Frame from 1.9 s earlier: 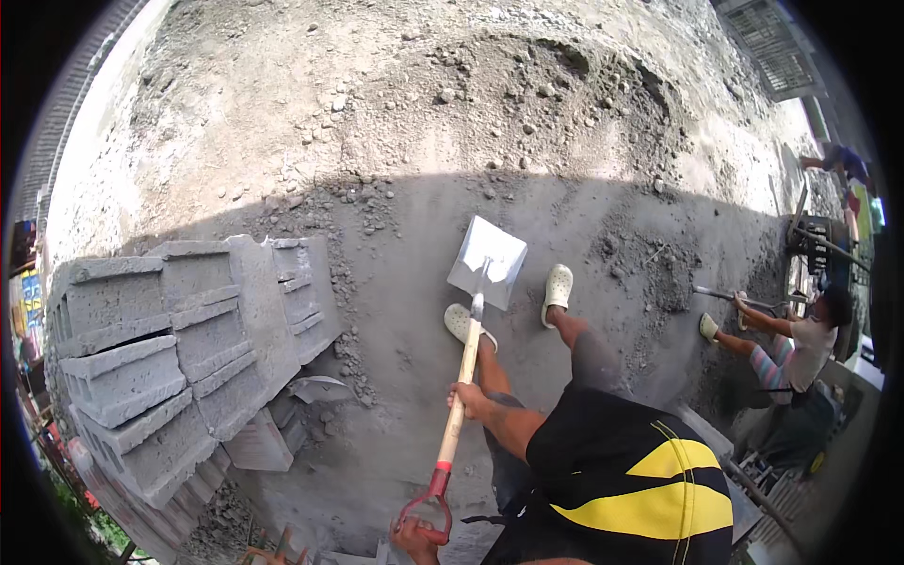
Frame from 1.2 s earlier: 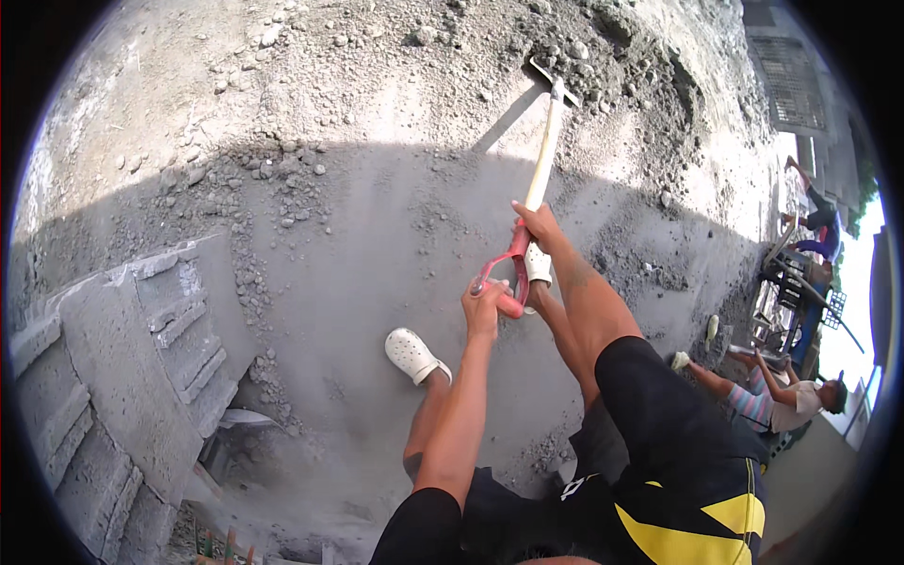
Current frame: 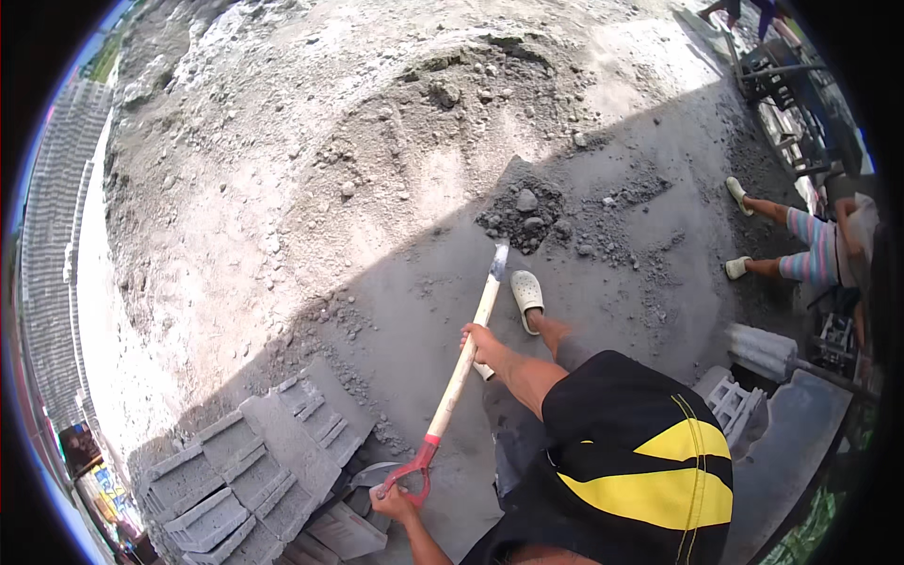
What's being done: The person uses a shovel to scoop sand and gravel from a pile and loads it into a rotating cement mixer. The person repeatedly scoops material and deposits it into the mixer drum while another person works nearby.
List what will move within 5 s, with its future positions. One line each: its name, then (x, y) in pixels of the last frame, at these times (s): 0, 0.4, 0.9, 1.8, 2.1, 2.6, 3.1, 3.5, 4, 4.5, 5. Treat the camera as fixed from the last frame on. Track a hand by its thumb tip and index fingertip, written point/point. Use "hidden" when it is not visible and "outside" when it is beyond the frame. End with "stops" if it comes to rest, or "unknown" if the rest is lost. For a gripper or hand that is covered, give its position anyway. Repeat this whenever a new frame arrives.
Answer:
shovel with wooden shaft and red handle: (465, 362) (693, 365) (774, 525) (475, 423) (436, 395) (412, 203) (423, 257) (442, 308) (441, 378) (701, 387) (788, 511)
left hand: (392, 480)/(388, 485) (487, 401)/(481, 402) (713, 521)/(715, 519) (472, 550)/(465, 541) (429, 530)/(424, 521) (434, 266)/(432, 263) (443, 342)/(441, 344) (450, 438)/(447, 439) (369, 516)/(369, 519) (502, 413)/(499, 410) (745, 500)/(752, 500)
right hand: (463, 326)/(463, 330) (737, 316)/(730, 325) (777, 499)/(772, 491) (467, 409)/(470, 410) (436, 411)/(441, 408) (421, 222)/(434, 220) (432, 245)/(452, 245) (438, 307)/(441, 308) (430, 363)/(434, 365) (711, 362)/(706, 371) (792, 482)/(787, 478)

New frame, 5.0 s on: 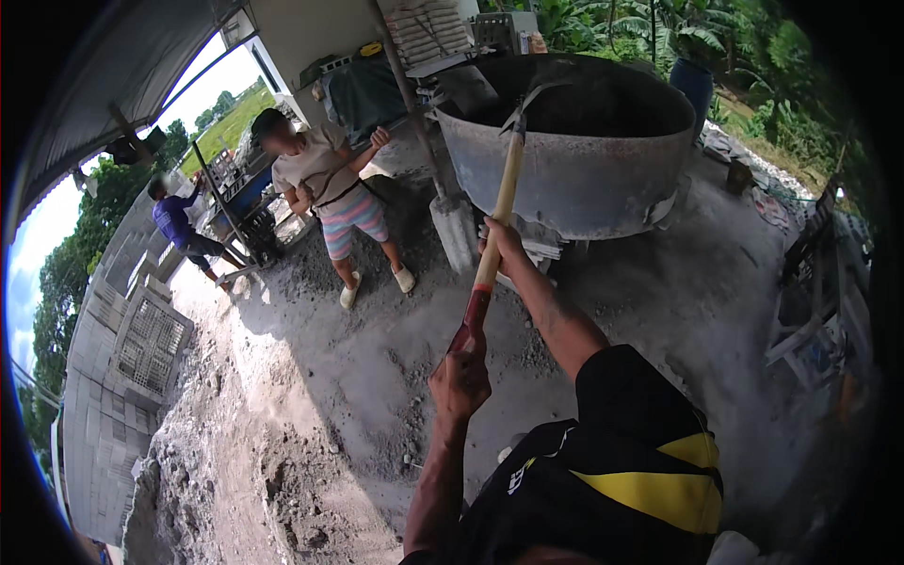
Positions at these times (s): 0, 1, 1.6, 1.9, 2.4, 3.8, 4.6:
shovel with wooden shaft and red handle: (501, 215) outside outside outside outside (498, 190) (461, 536)
left hand: (474, 365)/(466, 362) outside outside outside outside (450, 331)/(442, 341) outside
right hand: (485, 217)/(488, 223) outside outside outside outside (481, 168)/(483, 176) (429, 515)/(435, 511)

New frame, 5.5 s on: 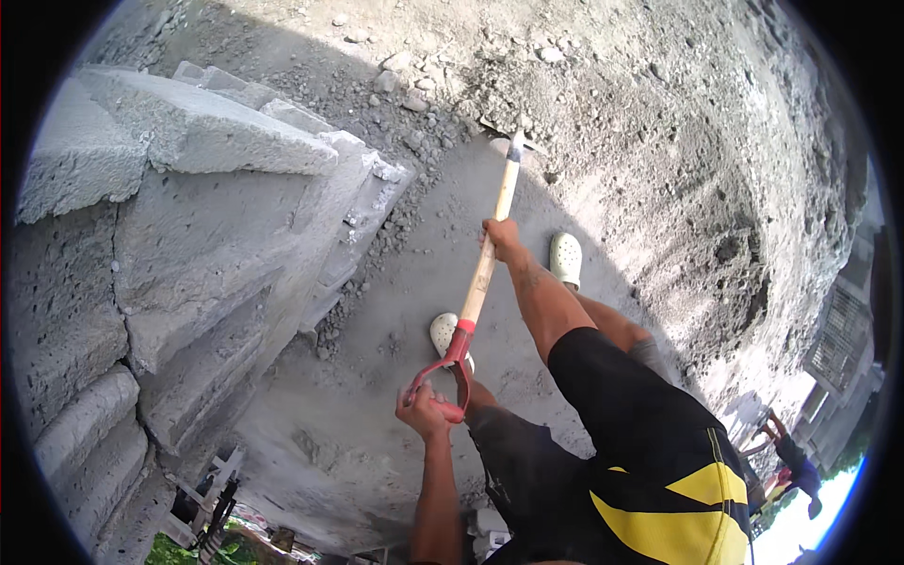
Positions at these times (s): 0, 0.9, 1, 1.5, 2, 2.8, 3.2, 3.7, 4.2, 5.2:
shovel with wooden shaft and red handle: (490, 247) (472, 416) (469, 449) outside outside (607, 521) (510, 417) (690, 307) (654, 323) (529, 438)
left hand: (427, 385)/(421, 383) (282, 500)/(277, 494) (267, 507)/(262, 502) outside outside outside (391, 529)/(388, 530) (644, 340)/(639, 340) (600, 380)/(592, 371) (363, 505)/(353, 504)
right hand: (482, 224)/(484, 228) (456, 386)/(460, 389) (448, 418)/(452, 420) outside outside (630, 472)/(624, 476) (484, 405)/(482, 403) (666, 299)/(663, 303) (650, 326)/(641, 332) (550, 383)/(554, 390)

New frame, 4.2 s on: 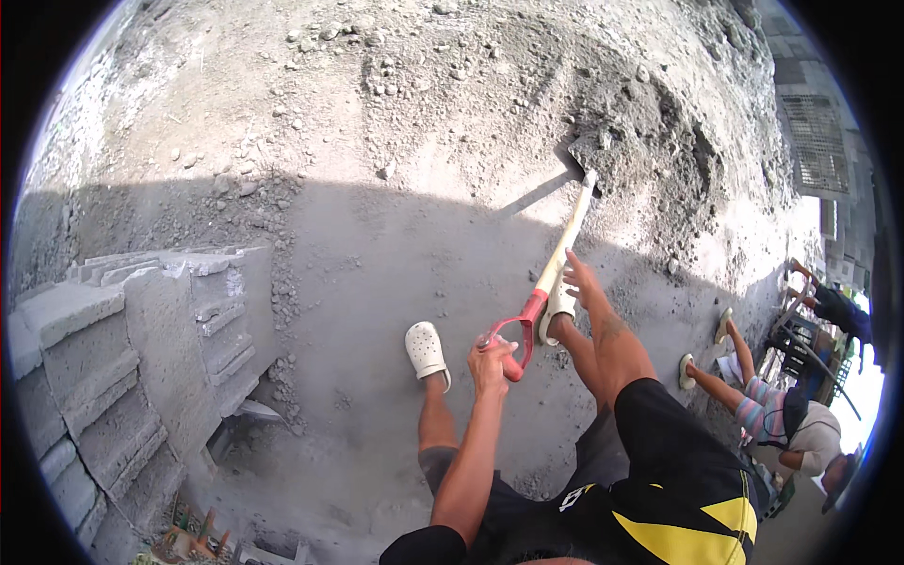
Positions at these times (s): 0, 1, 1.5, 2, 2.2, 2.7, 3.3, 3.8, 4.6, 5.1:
shovel with wooden shaft and red handle: (562, 247) (438, 444) (437, 525) outside outside outside (519, 480) (423, 400) (582, 191) (474, 333)
left hand: (512, 346)/(499, 339) (297, 546)/(291, 547) outside outside outside outside outside (339, 530)/(330, 512) (545, 269)/(537, 265) (396, 472)/(389, 474)
right hand: (568, 252)/(570, 264) (459, 372)/(466, 379) (471, 461)/(473, 472) outside outside outside (494, 419)/(491, 422) (399, 407)/(403, 406) (612, 288)/(608, 296) (472, 293)/(472, 298)

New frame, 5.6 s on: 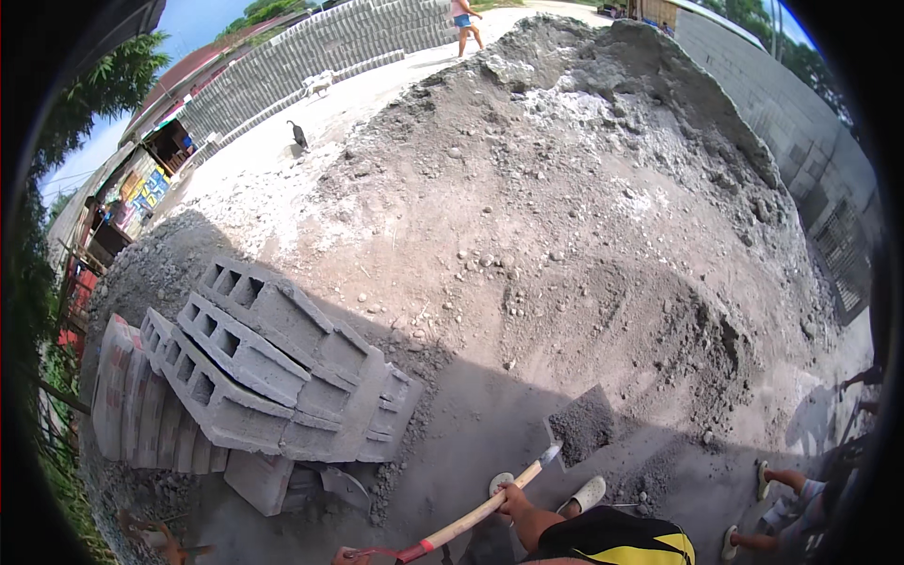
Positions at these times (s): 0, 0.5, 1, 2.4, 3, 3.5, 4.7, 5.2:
shovel with wooden shaft and red handle: (487, 507) (528, 562) hidden (499, 509) (604, 343) (572, 392) outside hidden
left hand: (360, 551)/(357, 551) (385, 538)/(378, 535) unknown
right hand: (500, 484)/(498, 487) (552, 541)/(550, 546) unknown

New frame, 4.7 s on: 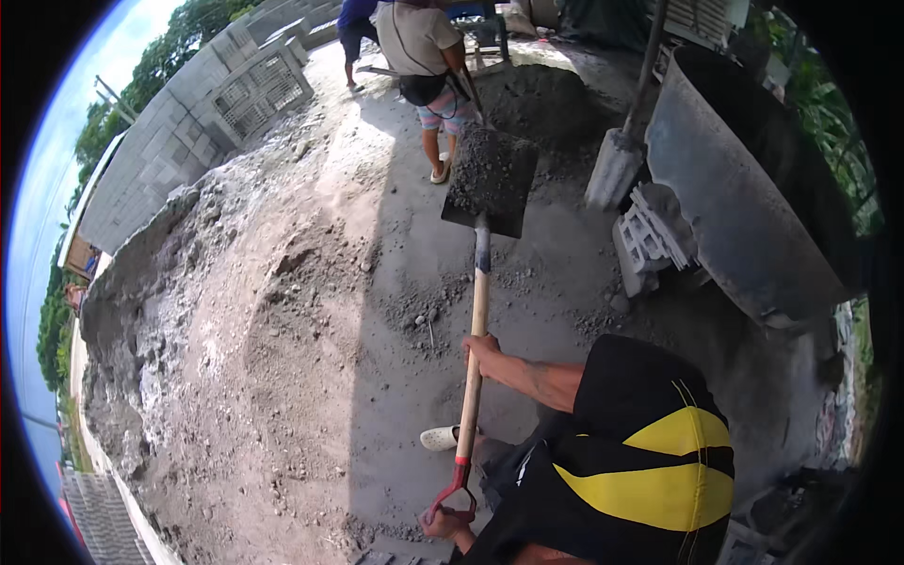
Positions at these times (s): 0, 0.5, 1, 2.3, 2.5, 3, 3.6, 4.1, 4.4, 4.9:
shovel with wooden shaft and red handle: (475, 356) (708, 186) (460, 310) (316, 356) (314, 371) (373, 415) (408, 473) (493, 331) (664, 152) (555, 222)
left hand: (429, 515)/(426, 517) (570, 271)/(563, 258) (400, 465)/(404, 464) (338, 379)/(340, 379) (353, 385)/(354, 387) (419, 486)/(421, 491) outside (405, 495)/(405, 501) (514, 240)/(499, 247) (414, 389)/(414, 390)
right hand: (451, 350)/(455, 351) (707, 160)/(701, 164) (449, 287)/(457, 291) (327, 360)/(337, 360) (343, 341)/(358, 330) (373, 407)/(377, 406) (401, 461)/(404, 461) (485, 302)/(490, 307) (675, 121)/(671, 129) (544, 212)/(547, 218)

